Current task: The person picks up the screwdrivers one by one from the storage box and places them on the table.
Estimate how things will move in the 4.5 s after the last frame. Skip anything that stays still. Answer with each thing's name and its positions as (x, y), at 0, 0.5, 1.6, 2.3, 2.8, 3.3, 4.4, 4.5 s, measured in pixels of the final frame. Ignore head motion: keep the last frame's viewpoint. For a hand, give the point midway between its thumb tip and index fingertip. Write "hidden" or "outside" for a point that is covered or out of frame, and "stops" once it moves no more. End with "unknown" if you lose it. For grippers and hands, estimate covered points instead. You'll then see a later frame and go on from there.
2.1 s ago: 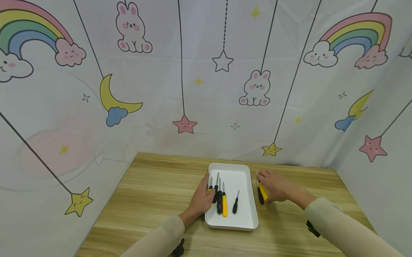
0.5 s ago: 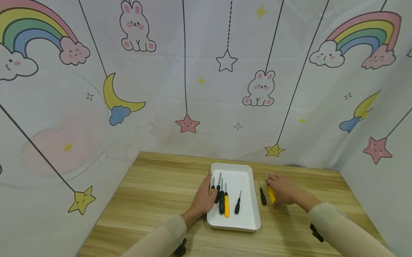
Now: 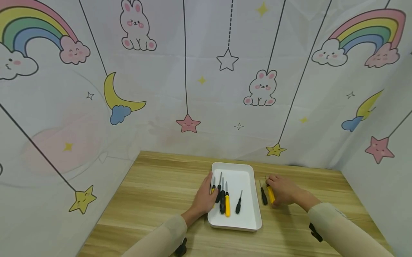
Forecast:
right hand: (264, 194) (263, 194) (264, 193) (261, 190) (258, 187) (253, 184) (243, 188) (242, 189)

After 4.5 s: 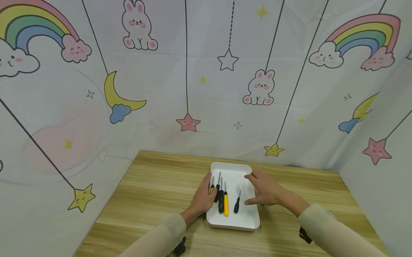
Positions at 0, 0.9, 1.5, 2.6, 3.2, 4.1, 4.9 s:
right hand: (241, 188) (235, 193) (233, 200) (232, 206) stops

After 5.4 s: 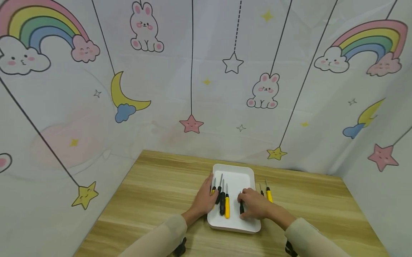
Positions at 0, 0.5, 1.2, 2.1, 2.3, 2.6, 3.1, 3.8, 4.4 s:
small black screwdriver: (241, 205) (242, 205) (242, 200) (245, 196) (247, 194) (248, 194) (252, 191) (256, 191) (260, 191)
right hand: (235, 209) (236, 209) (236, 203) (239, 197) (241, 196) (241, 196) (246, 192) (250, 192) (253, 192)

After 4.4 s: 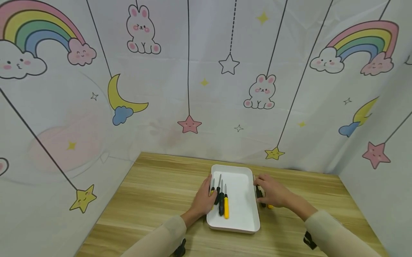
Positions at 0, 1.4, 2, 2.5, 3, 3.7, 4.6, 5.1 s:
small black screwdriver: (258, 191) (272, 191) (274, 191) (275, 195) (276, 198) stops
right hand: (251, 191) (265, 192) (266, 194) (267, 199) stops

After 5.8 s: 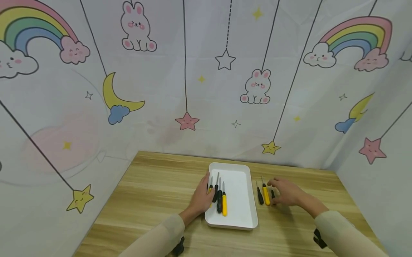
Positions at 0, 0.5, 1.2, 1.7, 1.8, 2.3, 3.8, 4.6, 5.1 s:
right hand: (264, 193) (256, 187) (246, 186) (242, 184) (241, 184) (241, 182) (245, 185) stops

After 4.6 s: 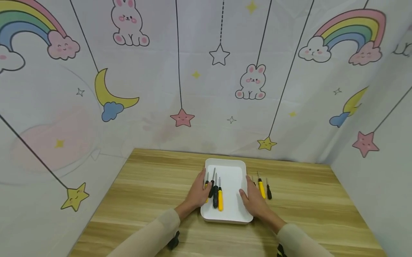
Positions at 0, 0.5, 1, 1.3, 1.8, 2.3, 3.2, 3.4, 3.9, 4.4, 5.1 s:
left hand: (204, 174) (205, 173) (205, 169) (208, 170) (213, 181) (215, 186) (217, 189) (216, 191) (218, 195) stops

